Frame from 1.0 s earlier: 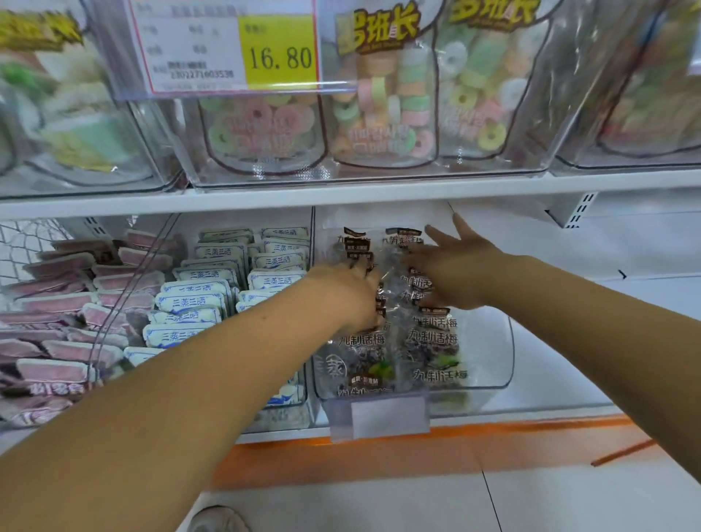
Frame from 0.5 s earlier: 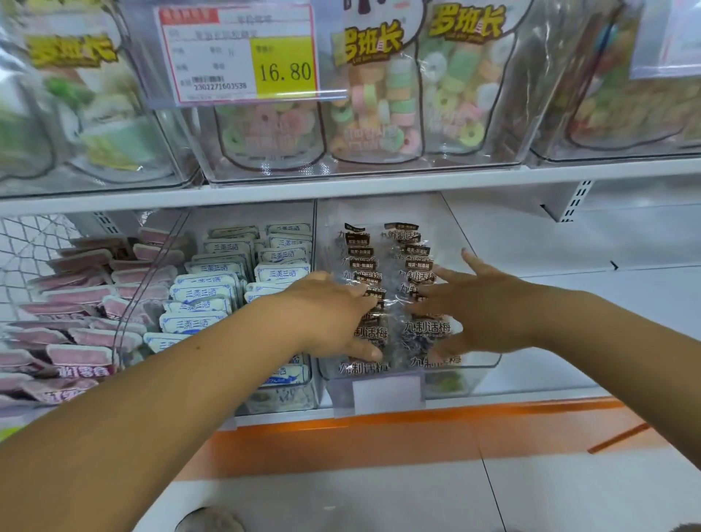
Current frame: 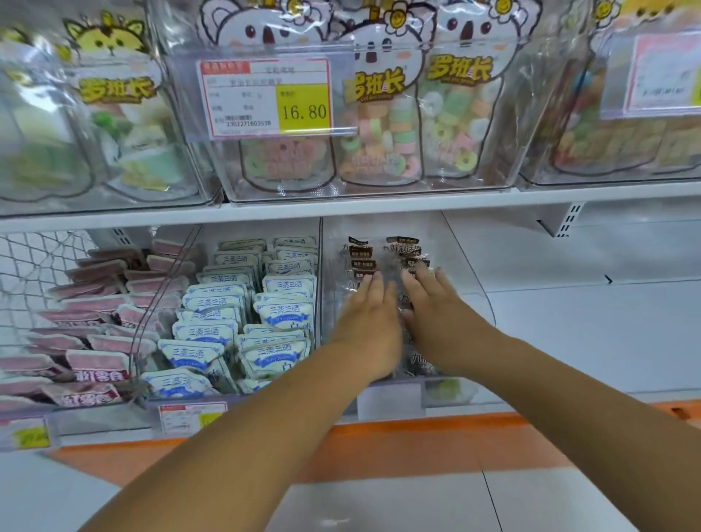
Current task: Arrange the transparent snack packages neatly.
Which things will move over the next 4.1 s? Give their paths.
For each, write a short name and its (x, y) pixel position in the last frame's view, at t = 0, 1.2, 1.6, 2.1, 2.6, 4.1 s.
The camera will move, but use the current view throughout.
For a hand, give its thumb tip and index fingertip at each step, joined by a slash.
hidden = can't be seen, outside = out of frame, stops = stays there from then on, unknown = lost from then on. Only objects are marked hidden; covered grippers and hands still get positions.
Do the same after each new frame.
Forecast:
left hand: (388, 325)/(392, 272) (381, 274)/(381, 236) (387, 278)/(385, 236) (276, 337)/(272, 294) (194, 353)/(213, 307) (115, 332)/(131, 301)
right hand: (404, 303)/(404, 276) (394, 260)/(396, 236) (397, 277)/(398, 255) (351, 336)/(349, 304) (238, 357)/(245, 303) (212, 333)/(226, 287)

